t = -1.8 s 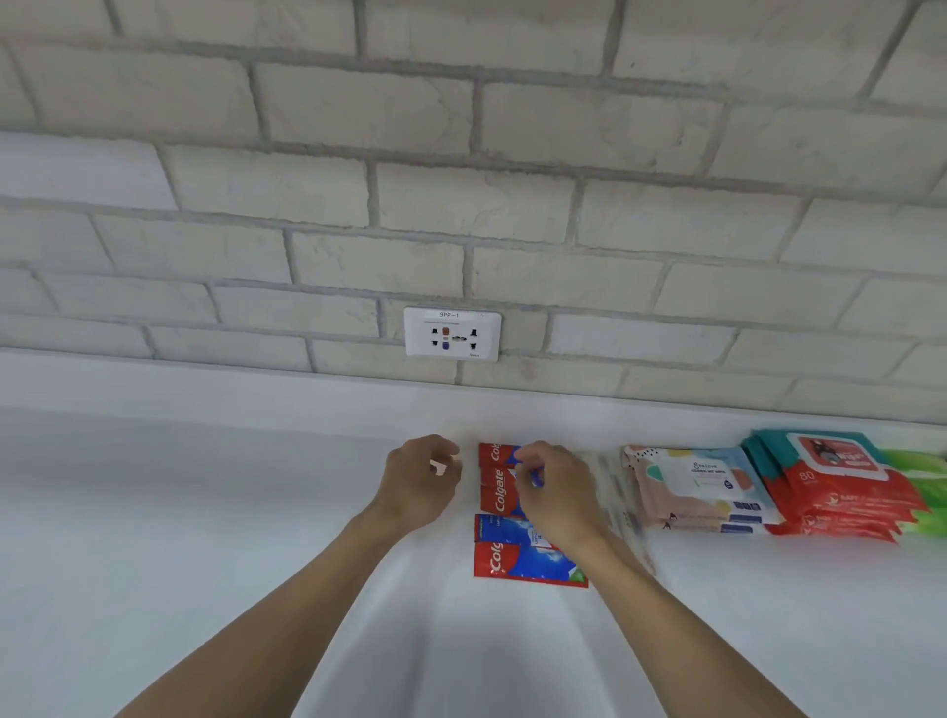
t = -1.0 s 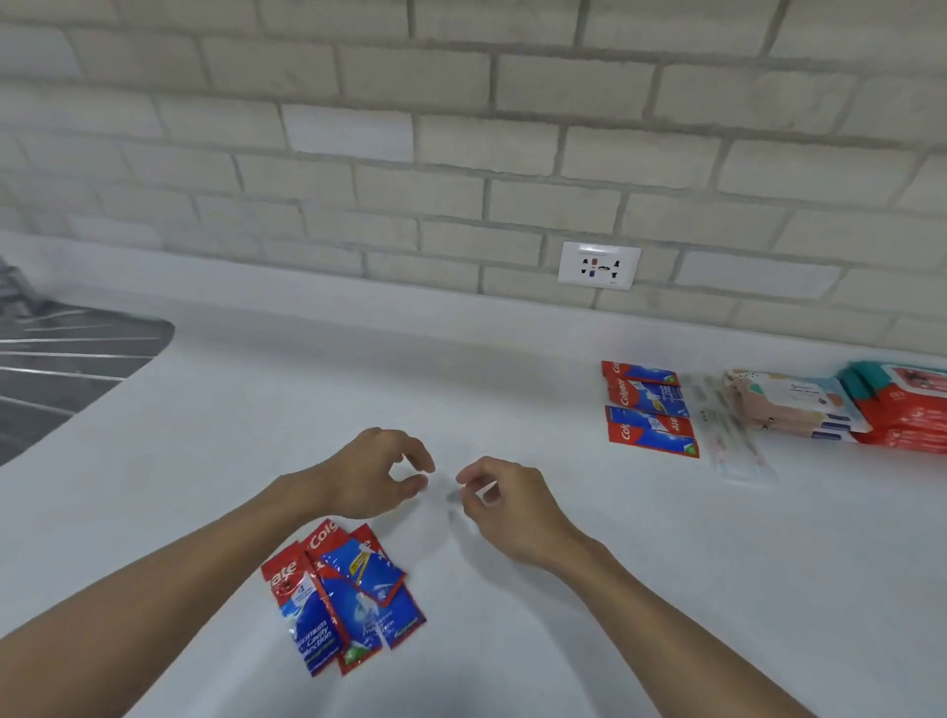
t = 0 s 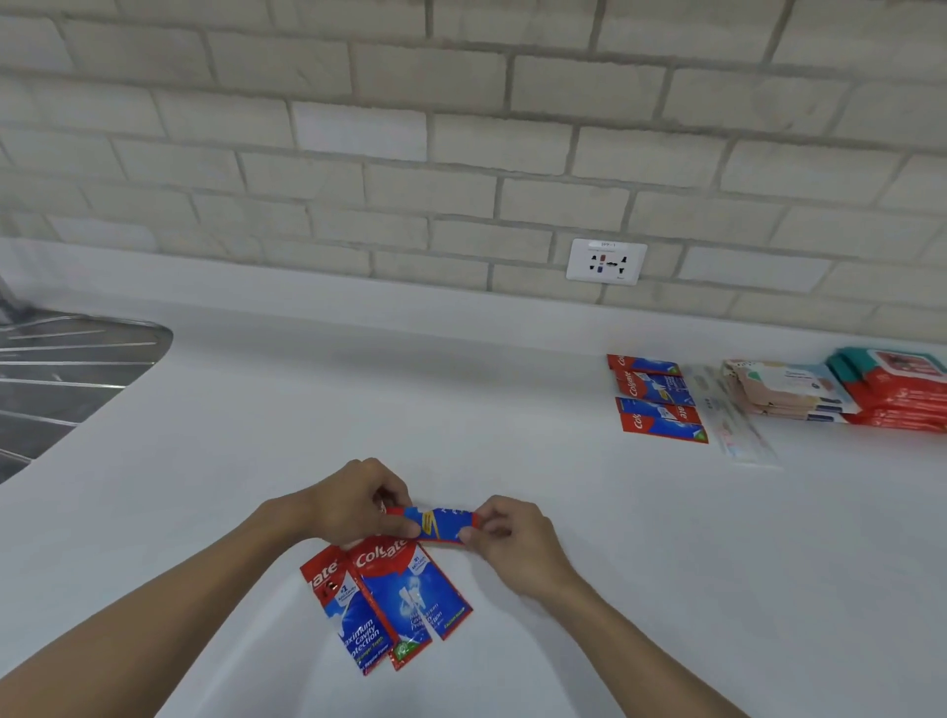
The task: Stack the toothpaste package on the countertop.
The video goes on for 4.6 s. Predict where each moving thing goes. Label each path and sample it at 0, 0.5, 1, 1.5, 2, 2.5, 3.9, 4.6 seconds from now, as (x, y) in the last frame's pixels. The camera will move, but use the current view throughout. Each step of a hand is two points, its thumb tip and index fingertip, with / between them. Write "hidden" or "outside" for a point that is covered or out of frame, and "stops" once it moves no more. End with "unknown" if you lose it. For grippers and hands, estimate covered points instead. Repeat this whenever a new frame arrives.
Colgate toothpaste sachet with yellow label: (438, 524) (509, 483) (607, 422) (661, 383) (655, 371) (650, 377) stops
left hand: (423, 527)/(414, 518) (477, 485)/(470, 479) (575, 423)/(559, 415) (621, 376)/(614, 376) (620, 361)/(610, 366) (618, 368)/(603, 373) (590, 396)/(593, 390) (436, 503)/(443, 493)
right hand: (459, 531)/(473, 531) (551, 488)/(563, 492) (644, 428)/(654, 432) (691, 391)/(703, 388) (683, 366)/(694, 367) (677, 369)/(689, 370) (644, 407)/(637, 405) (466, 533)/(466, 523)

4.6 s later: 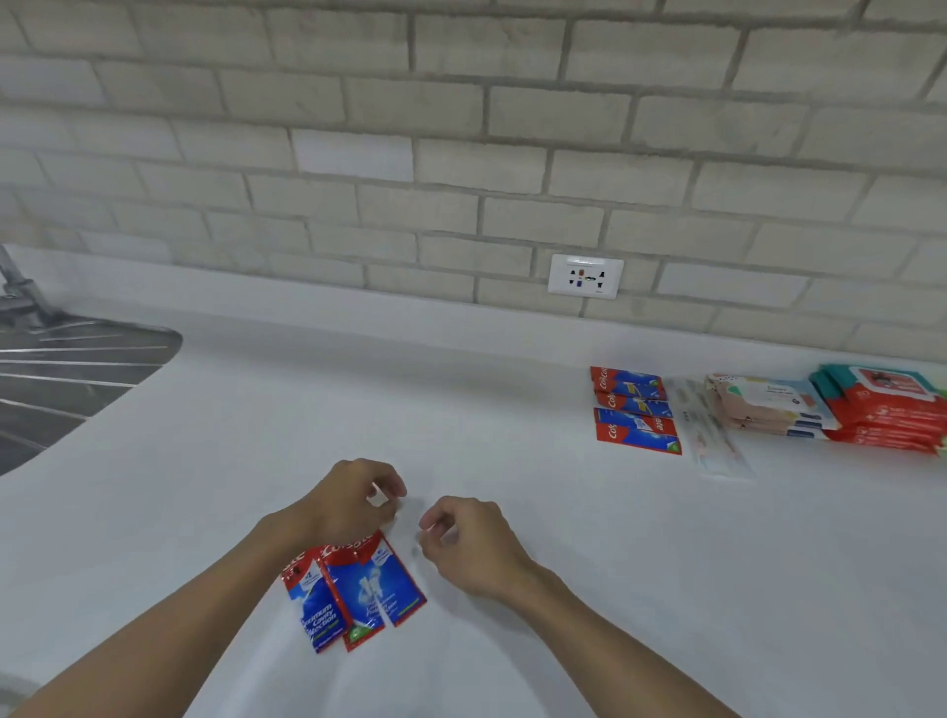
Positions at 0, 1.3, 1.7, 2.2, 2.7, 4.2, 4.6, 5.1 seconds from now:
red and blue Colgate toothpaste sachet: (391, 579) (466, 514) (557, 468) (632, 428) (640, 397) (628, 402) stops
left hand: (397, 501)/(405, 492) (437, 501)/(433, 496) (521, 458)/(517, 459) (601, 419)/(592, 416) (611, 395)/(591, 383) (599, 389)/(584, 379) (570, 401)/(569, 386) (446, 467)/(454, 459)
right hand: (420, 529)/(423, 520) (496, 519)/(492, 522) (585, 472)/(597, 491) (655, 437)/(666, 437) (668, 399)/(680, 393) (653, 392)/(657, 393) (616, 411)/(610, 408) (485, 478)/(477, 479)

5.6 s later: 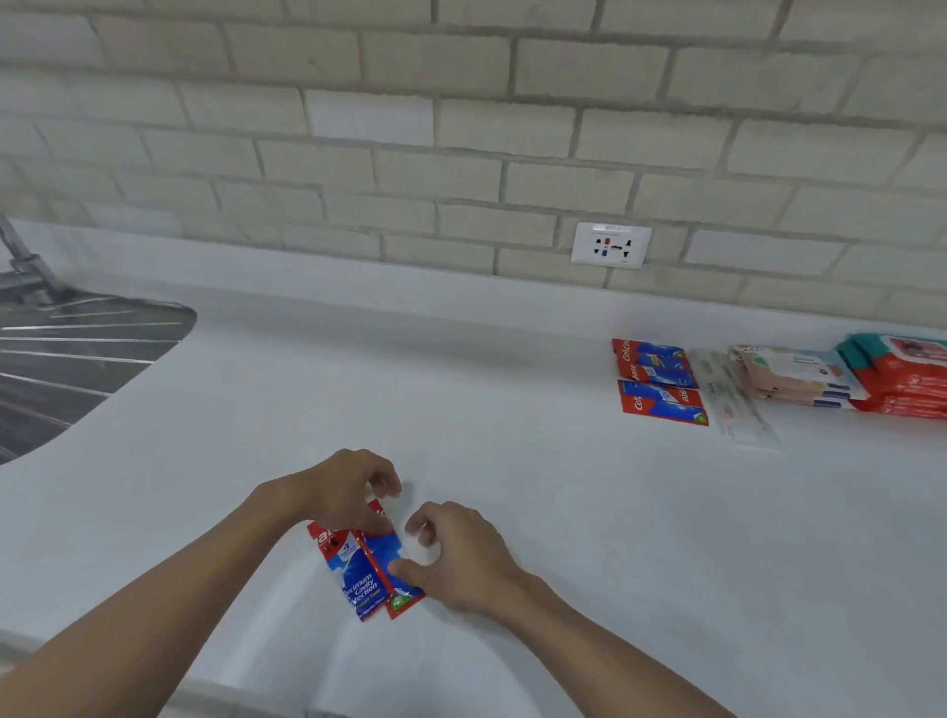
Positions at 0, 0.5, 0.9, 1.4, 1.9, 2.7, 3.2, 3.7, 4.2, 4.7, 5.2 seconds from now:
Colgate toothpaste sachet with green corner: (389, 560) (428, 529) (441, 523) (490, 473) (591, 418) (667, 379) (663, 384) stops
left hand: (392, 520)/(398, 488) (420, 508)/(418, 481) (429, 525)/(428, 497) (470, 478)/(468, 479) (559, 426)/(557, 429) (629, 385)/(610, 373) (636, 386)/(613, 379) (635, 382)/(605, 375) (619, 383)/(604, 366) (555, 408)/(553, 395) (458, 456)/(466, 448)
right hand: (390, 558)/(409, 519) (449, 530)/(454, 503) (454, 536)/(469, 509) (511, 483)/(511, 483) (608, 430)/(617, 440) (692, 388)/(704, 383) (693, 384)/(701, 382) (692, 386)/(699, 379) (677, 390)/(672, 386) (603, 418)/(598, 410) (492, 479)/(481, 478)

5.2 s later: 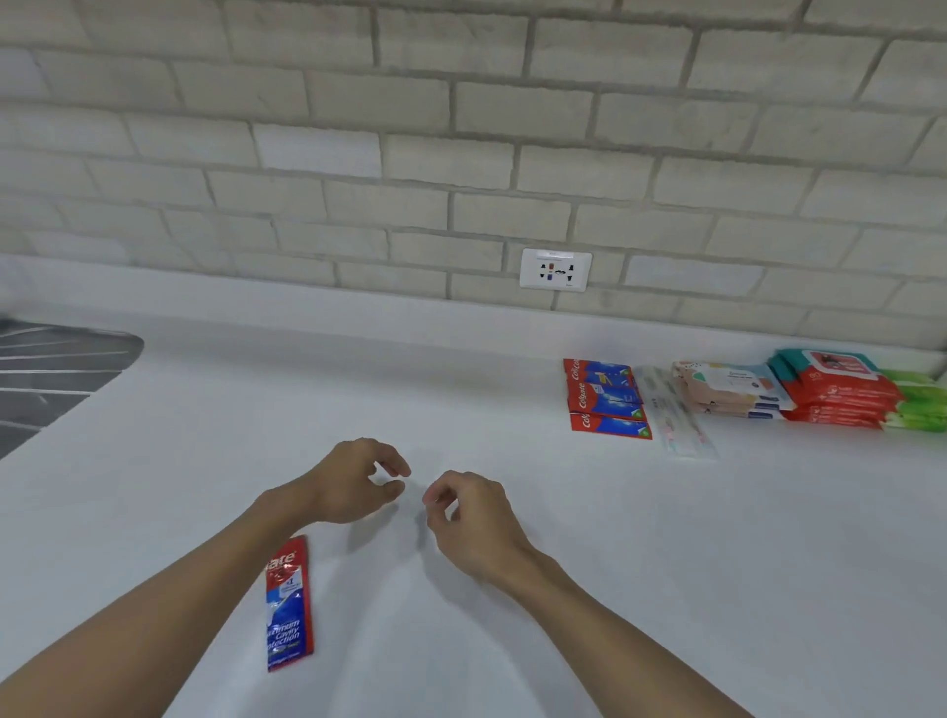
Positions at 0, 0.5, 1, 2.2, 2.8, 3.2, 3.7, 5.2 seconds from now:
Colgate toothpaste sachet with yellow label: (601, 376) (601, 376) (601, 376) (601, 376) (601, 376) (601, 376) (601, 376) (555, 375)
Colgate toothpaste sachet with white text: (289, 603) (287, 604) (292, 599) (546, 456) (611, 424) stops
left hand: (402, 479)/(410, 471) (286, 559)/(317, 528) (280, 575)/(292, 552) (508, 448)/(510, 433) (582, 415)/(561, 407) (577, 417)/(559, 410) (579, 406)/(557, 403) (526, 364)/(523, 366)
right hand: (433, 501)/(423, 500) (294, 615)/(293, 587) (283, 649)/(295, 599) (572, 451)/(585, 445) (638, 425)/(649, 419) (632, 420)/(641, 413) (631, 409)/(642, 403) (582, 373)/(584, 368)

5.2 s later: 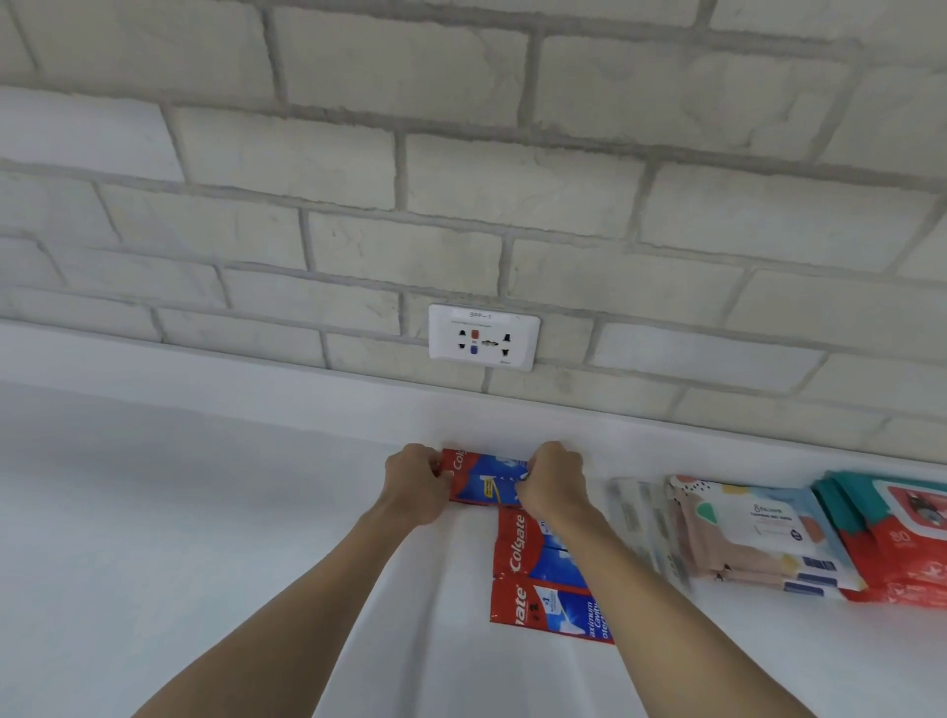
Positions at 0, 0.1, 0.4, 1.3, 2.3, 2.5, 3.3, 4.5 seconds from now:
Colgate toothpaste sachet with yellow label: (487, 486) (473, 484) (413, 475) (251, 445) (201, 437) stops
left hand: (444, 467)/(442, 467) (429, 467)/(432, 469) (370, 457)/(380, 456) (206, 431)/(218, 419) (149, 418)/(146, 400) (148, 428)/(151, 404) (337, 591)/(357, 527) (512, 533)/(506, 512)
right hand: (527, 488)/(531, 479) (512, 486)/(521, 467) (452, 471)/(466, 454) (288, 441)/(301, 435) (237, 438)/(240, 433) (239, 456)/(237, 445) (418, 613)/(423, 584) (582, 555)/(599, 521)

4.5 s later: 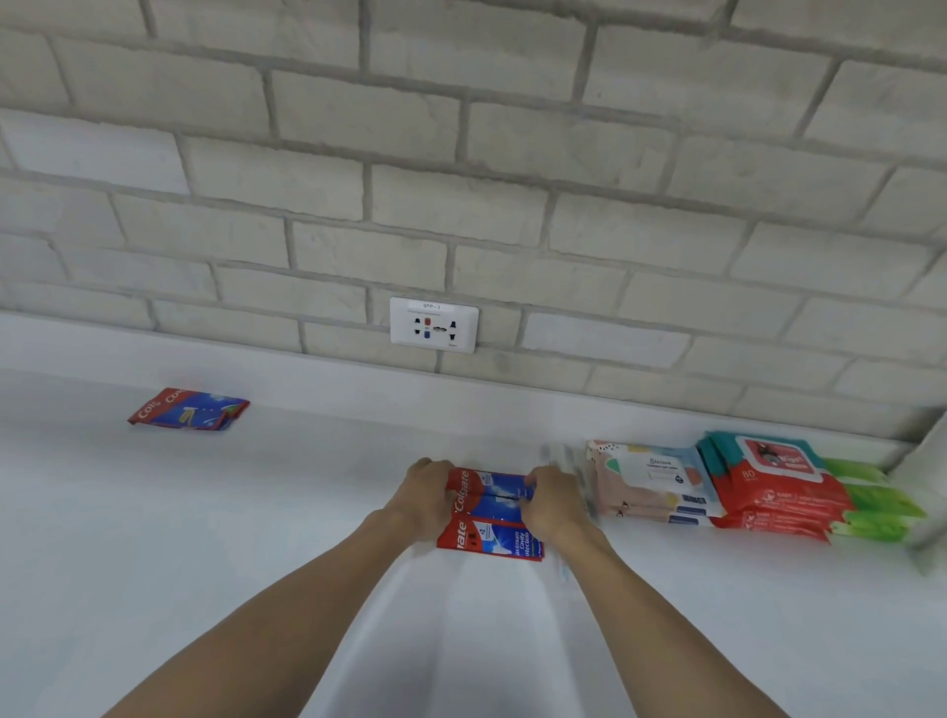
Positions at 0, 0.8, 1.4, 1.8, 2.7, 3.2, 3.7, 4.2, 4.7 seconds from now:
red and blue Colgate toothpaste sachet: (490, 483) (465, 478) (390, 474) (324, 477) (160, 448) (159, 436) (146, 435) (133, 437) (133, 437)
Colgate toothpaste sachet with green corner: (488, 508) (464, 503) (391, 499) (326, 504) (169, 478) (169, 465) (164, 465) (140, 457) (140, 457)
left hand: (460, 482)/(456, 468) (430, 485)/(428, 475) (354, 481)/(357, 469) (287, 483)/(292, 467) (121, 454)/(133, 440) (120, 441)/(138, 433) (112, 431)/(124, 424) (187, 463)/(198, 445) (331, 522)/(342, 494)
right hand: (516, 498)/(531, 474) (487, 491)/(501, 471) (418, 485)/(433, 460) (352, 484)/(369, 465) (186, 461)/(213, 442) (185, 447)/(213, 431) (195, 448)/(204, 442) (263, 489)/(248, 478) (430, 544)/(414, 532)

